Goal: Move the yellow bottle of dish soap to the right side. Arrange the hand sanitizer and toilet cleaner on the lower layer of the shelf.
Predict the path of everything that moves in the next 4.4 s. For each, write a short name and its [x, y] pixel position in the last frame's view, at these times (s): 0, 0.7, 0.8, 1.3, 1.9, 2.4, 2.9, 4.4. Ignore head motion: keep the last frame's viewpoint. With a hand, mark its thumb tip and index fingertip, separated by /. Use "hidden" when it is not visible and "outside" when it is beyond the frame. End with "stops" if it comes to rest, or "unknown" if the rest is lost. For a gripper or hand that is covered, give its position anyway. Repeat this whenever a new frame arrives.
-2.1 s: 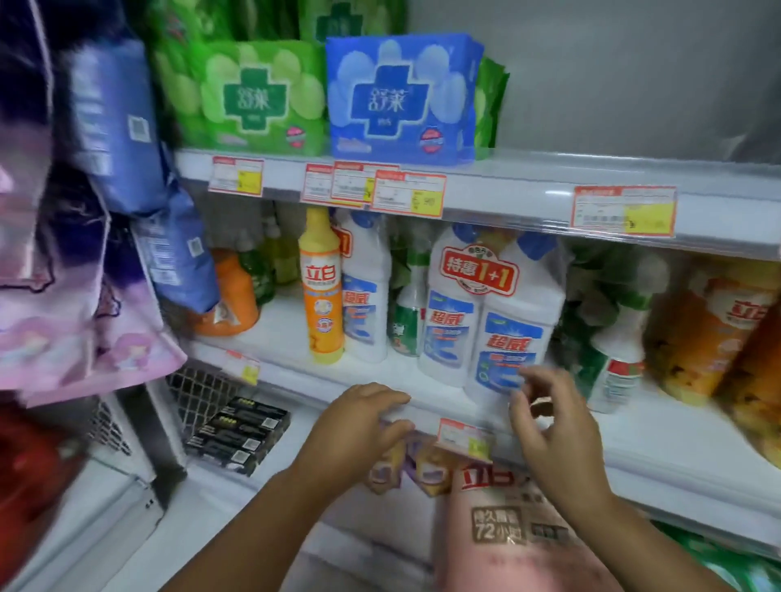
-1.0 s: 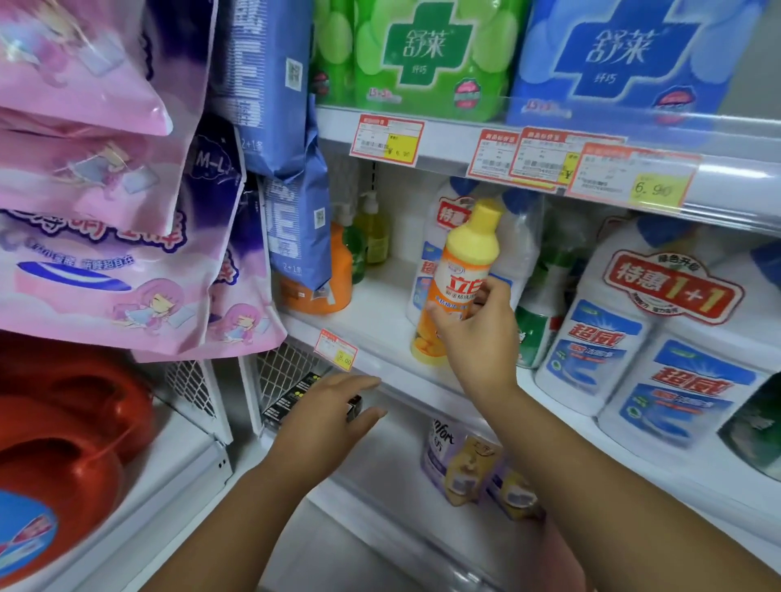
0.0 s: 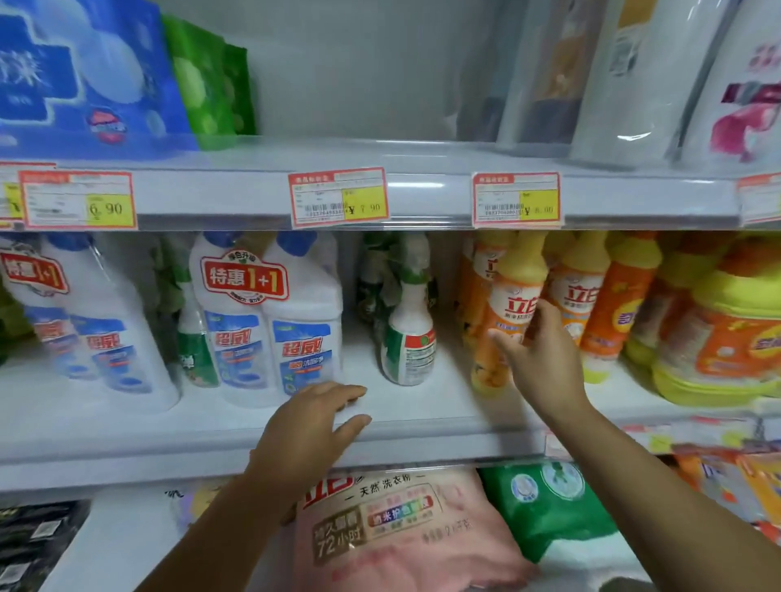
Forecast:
green and white spray bottle twin pack: [403, 315] [403, 315] [403, 315] [403, 315] [401, 316] [404, 306] [405, 296] hidden
white toilet cleaner twin pack: [269, 323] [269, 323] [269, 323] [269, 323] [269, 323] [269, 323] [269, 323] [357, 321]
left hand: [369, 409]/[368, 379] [404, 412]/[402, 380] [397, 416]/[394, 385] [370, 414]/[370, 385] [316, 416]/[316, 385] [320, 413]/[317, 380] [313, 411]/[312, 387] [244, 371]/[211, 336]
right hand: [489, 331]/[514, 307] [480, 354]/[513, 322] [480, 353]/[511, 321] [438, 364]/[467, 333] [384, 354]/[426, 315] [397, 361]/[441, 306] [400, 340]/[447, 296] [388, 372]/[390, 343]

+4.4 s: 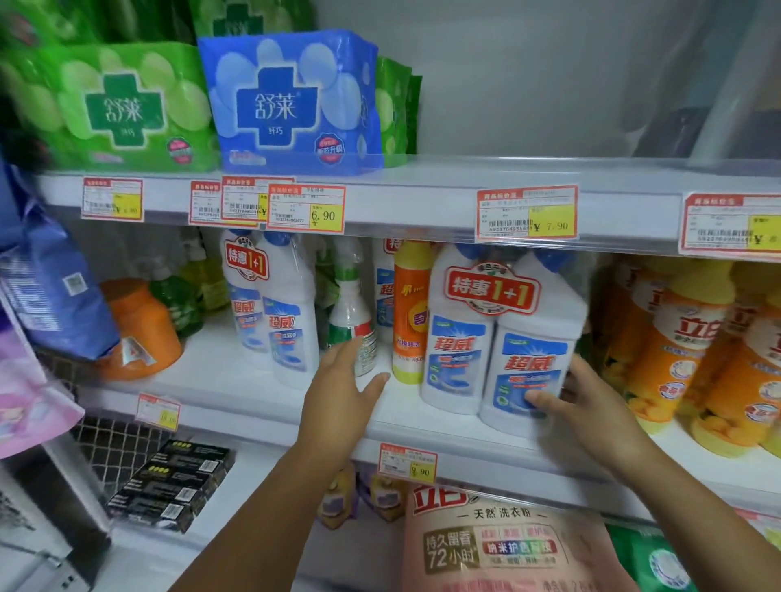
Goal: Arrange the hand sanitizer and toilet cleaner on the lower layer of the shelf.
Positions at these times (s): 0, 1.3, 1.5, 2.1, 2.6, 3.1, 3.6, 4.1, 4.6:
white toilet cleaner twin pack: [498, 338] [529, 335] [529, 335] [529, 335] [529, 335] [529, 335] [529, 335] [529, 335] [474, 320]
orange and yellow dish soap bottle with orange cap: [412, 311] [414, 298] [416, 312] [644, 377] outside outside outside [737, 384] [737, 384]
left hand: [385, 368]/[360, 331] [435, 331]/[407, 298] [437, 346]/[412, 307] [630, 446]/[600, 357] [580, 469]/[568, 431] [577, 466]/[575, 443] [573, 464]/[575, 443] [511, 447]/[510, 422] [378, 385]/[372, 362]
right hand: [525, 396]/[529, 366] [555, 403]/[567, 389] [552, 404]/[560, 388] [589, 410]/[628, 377] outside outside outside [676, 407]/[691, 388] [493, 361]/[518, 334]

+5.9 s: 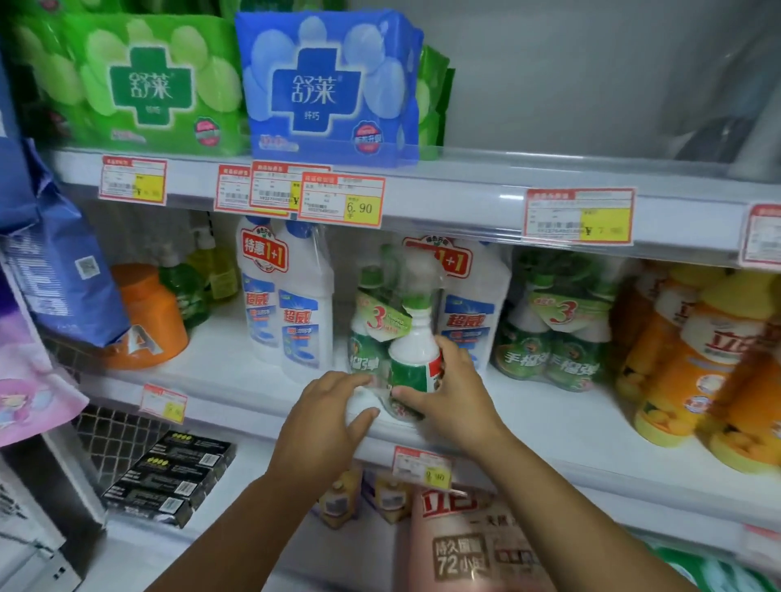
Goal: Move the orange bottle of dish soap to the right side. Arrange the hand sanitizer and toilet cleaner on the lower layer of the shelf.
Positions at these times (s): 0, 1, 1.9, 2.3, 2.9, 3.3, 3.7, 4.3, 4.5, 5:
white toilet cleaner twin pack: [464, 305] [464, 305] [464, 305] [464, 305] [440, 299] [434, 300] [433, 300] [426, 300] stops
green and white spray bottle twin pack: [395, 336] [573, 356] stops
white toilet cleaner twin pack: [284, 299] [284, 299] [284, 299] [284, 299] [284, 299] [284, 299] [284, 299] [284, 299] [284, 299] [341, 315]
left hand: [375, 402]/[371, 371] [543, 400]/[511, 351] [485, 383]/[464, 344] [399, 352]/[373, 317] [406, 347]/[390, 306] [402, 344]/[387, 305] [401, 347]/[383, 308] [316, 384]/[326, 365] [257, 398]/[264, 380] [288, 375]/[277, 342]
right hand: [392, 389]/[421, 335] [604, 411]/[626, 356] [575, 385]/[595, 359] [431, 375]/[484, 321] [438, 372]/[484, 315] [436, 373]/[477, 315] [439, 373]/[476, 316] [382, 382]/[387, 355] [309, 372]/[344, 330] [366, 379]/[367, 353]

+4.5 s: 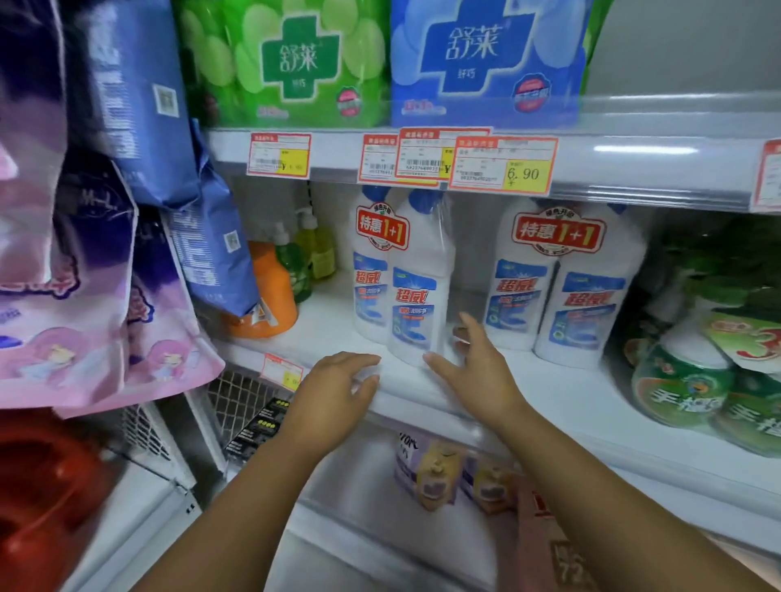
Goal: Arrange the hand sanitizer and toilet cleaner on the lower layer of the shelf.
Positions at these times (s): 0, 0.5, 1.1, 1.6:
white toilet cleaner twin pack: [403, 275] [459, 296] [560, 308] [553, 303]
left hand: [375, 375]/[379, 358] [405, 355]/[392, 321] [519, 348]/[503, 317] [511, 348]/[495, 316]
right hand: [425, 354]/[457, 313] [486, 366]/[486, 337] [593, 384]/[610, 334] [587, 372]/[600, 345]

